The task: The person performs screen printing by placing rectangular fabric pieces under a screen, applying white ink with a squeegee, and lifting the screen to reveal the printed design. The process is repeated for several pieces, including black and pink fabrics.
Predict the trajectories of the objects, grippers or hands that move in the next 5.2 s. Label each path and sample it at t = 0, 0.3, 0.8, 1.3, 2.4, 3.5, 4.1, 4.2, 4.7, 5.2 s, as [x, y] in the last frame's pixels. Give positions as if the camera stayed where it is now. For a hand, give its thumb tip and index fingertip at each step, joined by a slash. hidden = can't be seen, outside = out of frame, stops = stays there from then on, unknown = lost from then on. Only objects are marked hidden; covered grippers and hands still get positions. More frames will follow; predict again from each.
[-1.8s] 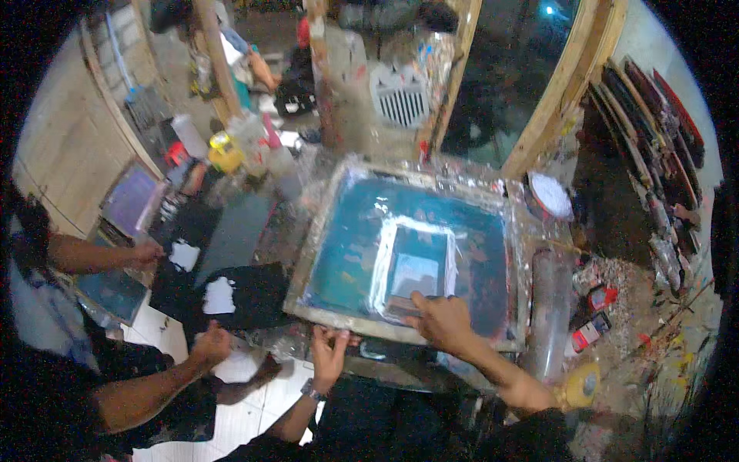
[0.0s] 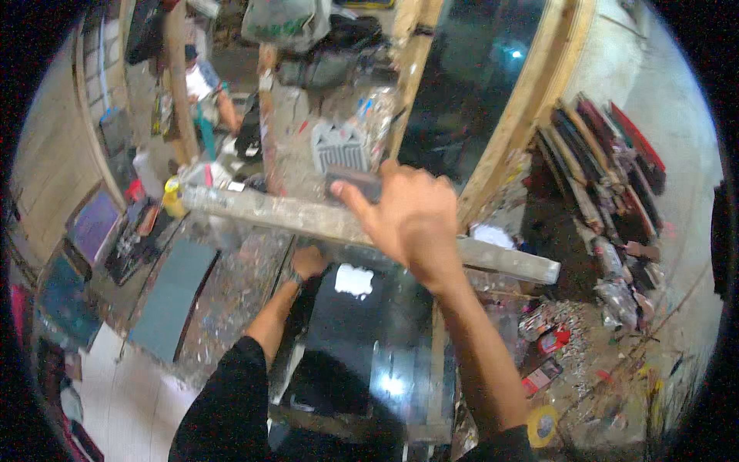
wooden screen printing frame with blue mesh: [369, 229] [397, 202] [374, 195] [371, 199] [347, 311] [354, 310] [349, 265] [359, 221] [347, 186] [373, 178]
wooden squeegee: [364, 185] [393, 146] [432, 126] hidden [366, 272] [341, 365] [362, 224] [368, 181] [380, 102] hidden
black fabric piece 1: [344, 329] [326, 313] [169, 283] [154, 289] stops
black fabric piece 2: hidden hidden [349, 341] [349, 341] [349, 341] [349, 341] [349, 341] [349, 341] [343, 343] [277, 348]
left hand: [341, 253]/[332, 243] [284, 267]/[276, 247] [158, 297]/[136, 291] [327, 402]/[333, 371] [277, 374]/[277, 379] [272, 369]/[271, 371] [338, 392]/[331, 360] [343, 414]/[339, 384] [331, 273]/[327, 277] [217, 327]/[215, 318]
right hand: [354, 184]/[404, 181] [372, 148]/[417, 159] [412, 136]/[445, 119] [381, 95]/[412, 89] [360, 287]/[371, 276] [337, 375]/[349, 362] [340, 234]/[392, 222] [347, 187]/[403, 183] [367, 112]/[413, 105] [436, 103]/[435, 80]

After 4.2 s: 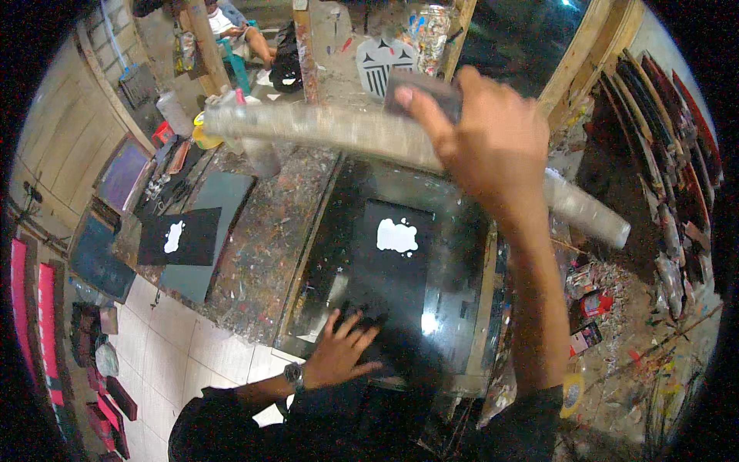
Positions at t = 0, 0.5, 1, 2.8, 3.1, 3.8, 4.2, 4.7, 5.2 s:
wooden screen printing frame with blue mesh: [416, 144] [396, 106] [422, 102] hidden hidden [465, 246] [404, 250] [391, 242] [391, 249]
wooden squeegee: [427, 97] [434, 14] hidden hidden hidden [400, 197] [379, 305] [386, 275] [393, 257]
black fabric piece 2: [390, 283] [383, 282] [314, 289] [222, 239] [222, 239] hidden hidden hidden hidden
left hand: [379, 362]/[378, 329] [372, 205]/[368, 210] [248, 270]/[245, 259] [361, 339]/[372, 303] [360, 355]/[372, 317] [307, 285]/[291, 248] [301, 313]/[296, 309] [309, 320]/[306, 323] [304, 324]/[300, 321]
right hand: [403, 103]/[468, 104] [422, 21]/[471, 22] [495, 26]/[491, 3] unknown

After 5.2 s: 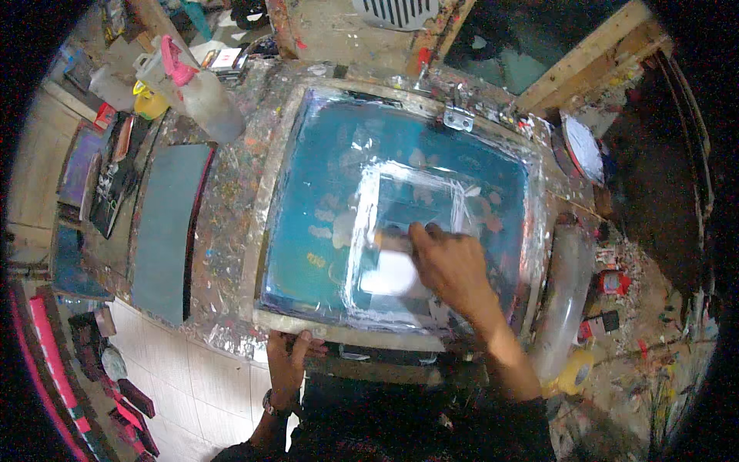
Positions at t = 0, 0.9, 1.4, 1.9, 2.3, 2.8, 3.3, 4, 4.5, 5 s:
wooden screen printing frame with blue mesh: [398, 219] [456, 284] [524, 101] [488, 56] [468, 35] [406, 246] [397, 218] [407, 218] [460, 272] [506, 97]
wooden squeegee: [406, 239] [504, 262] [595, 6] [516, 167] [456, 247] [416, 294] [418, 241] [398, 310] [525, 224] [562, 5]
black fabric piece 3: [393, 270] [393, 270] [384, 256] [170, 236] stops
left hand: [303, 330]/[298, 324] [319, 239]/[304, 217] [341, 181]/[344, 163] [323, 317]/[317, 273] [382, 348]/[389, 311] [313, 317]/[311, 302] [315, 324]/[310, 320] [307, 323]/[305, 322] [315, 207]/[299, 184] [373, 147]/[366, 120]
right hand: [419, 251]/[418, 235] [467, 274]/[556, 253] outside/[607, 41] unknown

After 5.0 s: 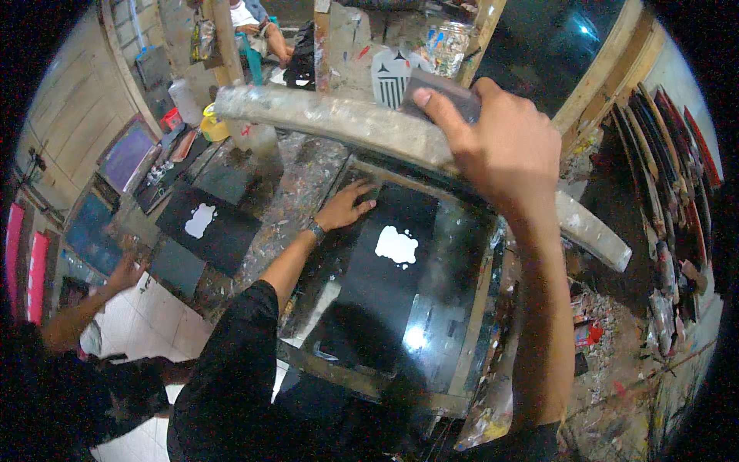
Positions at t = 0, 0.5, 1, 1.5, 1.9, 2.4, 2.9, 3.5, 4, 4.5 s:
wooden screen printing frame with blue mesh: [416, 150] [410, 128] [424, 127] [429, 135] [434, 143] [389, 259] stops
wooden squeegee: [445, 102] [475, 66] [468, 67] [461, 69] [455, 70] [383, 294] [371, 322] [366, 327] [405, 234] [368, 326]
black fabric piece 4: [381, 275] [381, 272] [168, 211] [186, 209] [186, 209] [186, 209] hidden hidden hidden hidden
left hand: [376, 206]/[375, 186] [390, 186]/[388, 175] [142, 229]/[129, 226] [342, 357]/[355, 322] [342, 351]/[351, 311] [301, 315]/[303, 320] [300, 325]/[300, 326] [297, 320]/[300, 325] [304, 312]/[307, 321] [301, 317]/[301, 322]
right hand: [425, 99]/[482, 113] [453, 62]/[505, 72] [500, 55]/[503, 43] unknown

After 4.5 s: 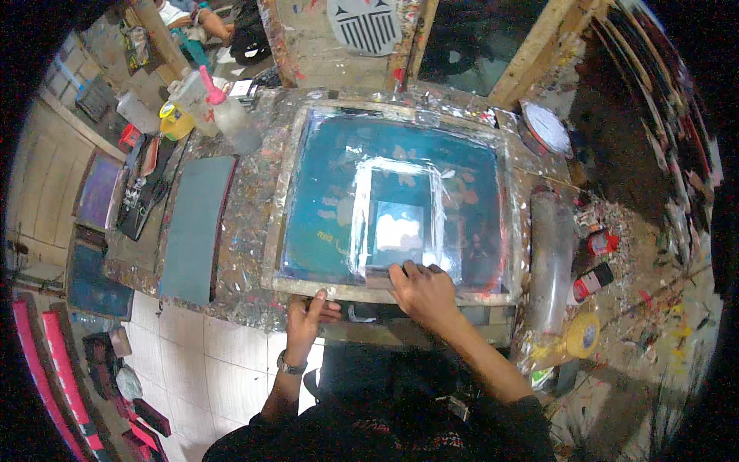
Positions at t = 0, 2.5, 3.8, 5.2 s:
wooden screen printing frame with blue mesh: [395, 203] [397, 51] [388, 200] [407, 173]
wooden squeegee: [393, 278] hidden [395, 210] [420, 129]
left hand: [321, 290]/[323, 295] [380, 315]/[383, 280] [318, 296]/[316, 297] [327, 197]/[294, 182]
right hand: [391, 283]/[398, 267] outside [397, 220]/[403, 206] [406, 143]/[472, 128]

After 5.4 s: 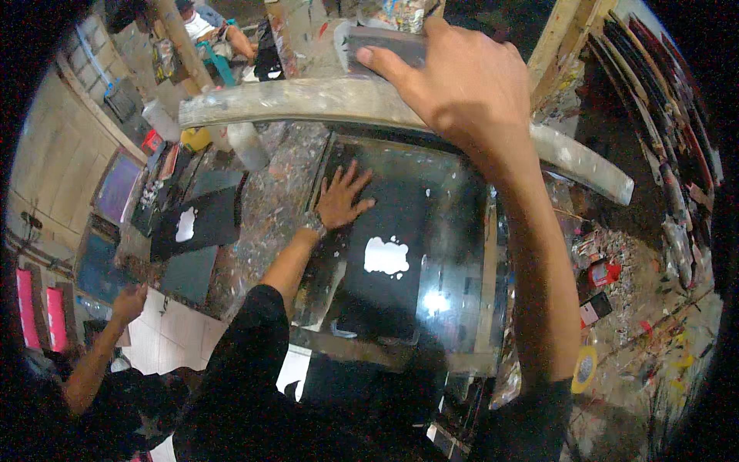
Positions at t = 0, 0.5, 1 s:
wooden screen printing frame with blue mesh: [404, 115] [390, 73] [400, 78]
wooden squeegee: [390, 52] outside hidden
black fabric piece 6: [385, 263] [345, 302] [134, 260]
left hand: [368, 197]/[361, 168] [297, 281]/[296, 276] [154, 289]/[151, 288]
right hand: [361, 60]/[438, 66] outside outside

